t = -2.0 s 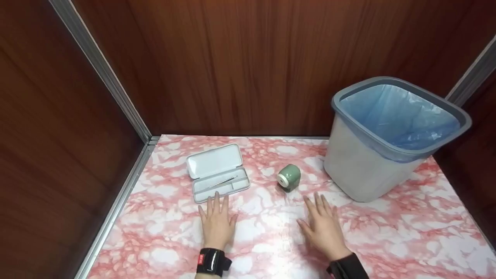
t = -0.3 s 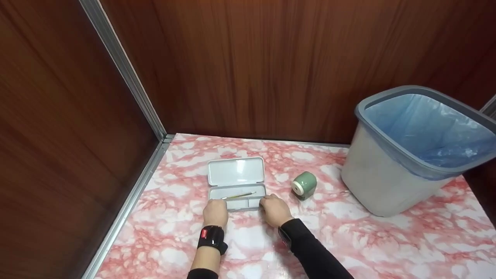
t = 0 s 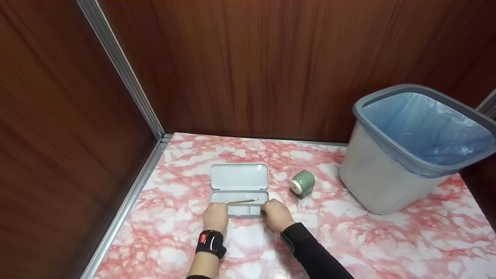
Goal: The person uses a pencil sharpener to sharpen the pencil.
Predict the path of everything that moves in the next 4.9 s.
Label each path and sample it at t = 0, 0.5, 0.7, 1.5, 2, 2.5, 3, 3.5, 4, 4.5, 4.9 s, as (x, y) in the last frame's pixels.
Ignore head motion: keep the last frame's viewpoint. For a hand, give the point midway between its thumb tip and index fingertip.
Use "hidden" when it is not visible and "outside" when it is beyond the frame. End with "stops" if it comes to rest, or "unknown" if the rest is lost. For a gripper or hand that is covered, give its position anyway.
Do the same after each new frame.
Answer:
light gray hinged pencil case: (239, 190) (242, 202) stops
thin wooden pencil: (239, 201) (239, 201) (239, 201) hidden hidden hidden (258, 201) (253, 206) (257, 207) (269, 209) (277, 215)
green hand-crank pencil sharpener: (302, 183) (302, 183) (302, 183) (302, 183) (302, 183) (302, 183) (302, 183) (301, 184) (306, 187) (309, 212) (309, 219)
left hand: (228, 208) (227, 219) (228, 221) unknown
right hand: (270, 214) (271, 228) (272, 229) (272, 229) (271, 231) (269, 231) (303, 190) (304, 180) (309, 186) (312, 212) (311, 219)

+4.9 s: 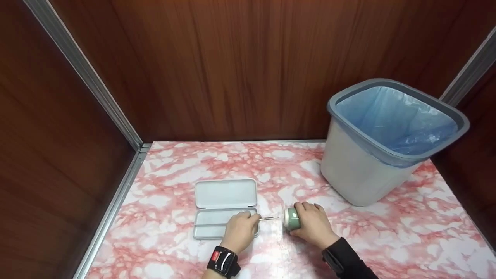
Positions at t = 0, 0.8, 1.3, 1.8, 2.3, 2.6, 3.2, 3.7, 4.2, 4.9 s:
thin wooden pencil: (260, 219) (271, 219) (276, 219) (277, 220) (279, 219) (278, 219) (269, 217) stops
left hand: (262, 217) (276, 217) (281, 217) (284, 217) (285, 217) (283, 214) (307, 215) stops
right hand: (296, 218) (297, 220) (297, 220) (296, 221) (297, 220) (298, 213) (321, 225) (324, 220) (325, 211) (317, 215)

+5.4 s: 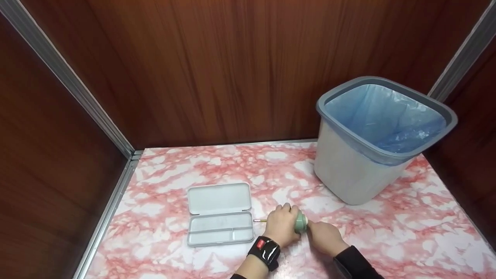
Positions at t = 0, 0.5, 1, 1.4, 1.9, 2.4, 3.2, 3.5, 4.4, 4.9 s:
right hand: (312, 226) (319, 237) (319, 223) (318, 214) (311, 209) (311, 219) (313, 233) (317, 238) (319, 221) (314, 209)

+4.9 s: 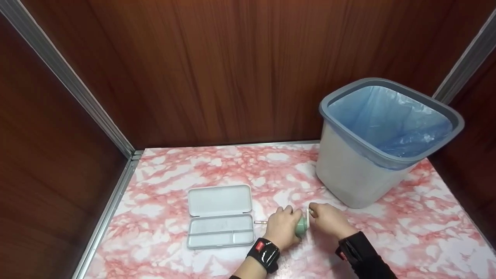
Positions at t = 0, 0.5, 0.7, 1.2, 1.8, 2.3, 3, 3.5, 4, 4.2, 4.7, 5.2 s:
right hand: (315, 213) (313, 213) (314, 215) (313, 230) (315, 240) (319, 242) (319, 234) (318, 222) (314, 213) (313, 212) (314, 221) (312, 230)

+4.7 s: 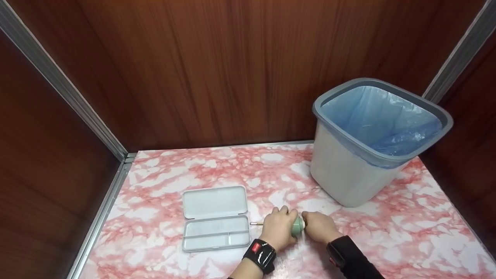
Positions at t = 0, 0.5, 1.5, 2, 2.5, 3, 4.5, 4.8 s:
right hand: (309, 221) (308, 229) (315, 242) (314, 226) (311, 214) (308, 213) (314, 241) (315, 234)

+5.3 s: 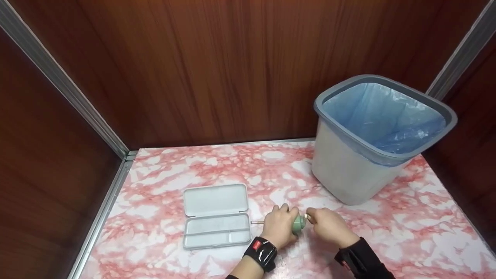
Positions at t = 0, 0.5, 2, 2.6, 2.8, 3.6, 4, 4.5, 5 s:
right hand: (315, 218) (310, 210) (312, 239) (317, 233) (318, 225) (310, 211) (309, 217) (310, 234) (316, 240)

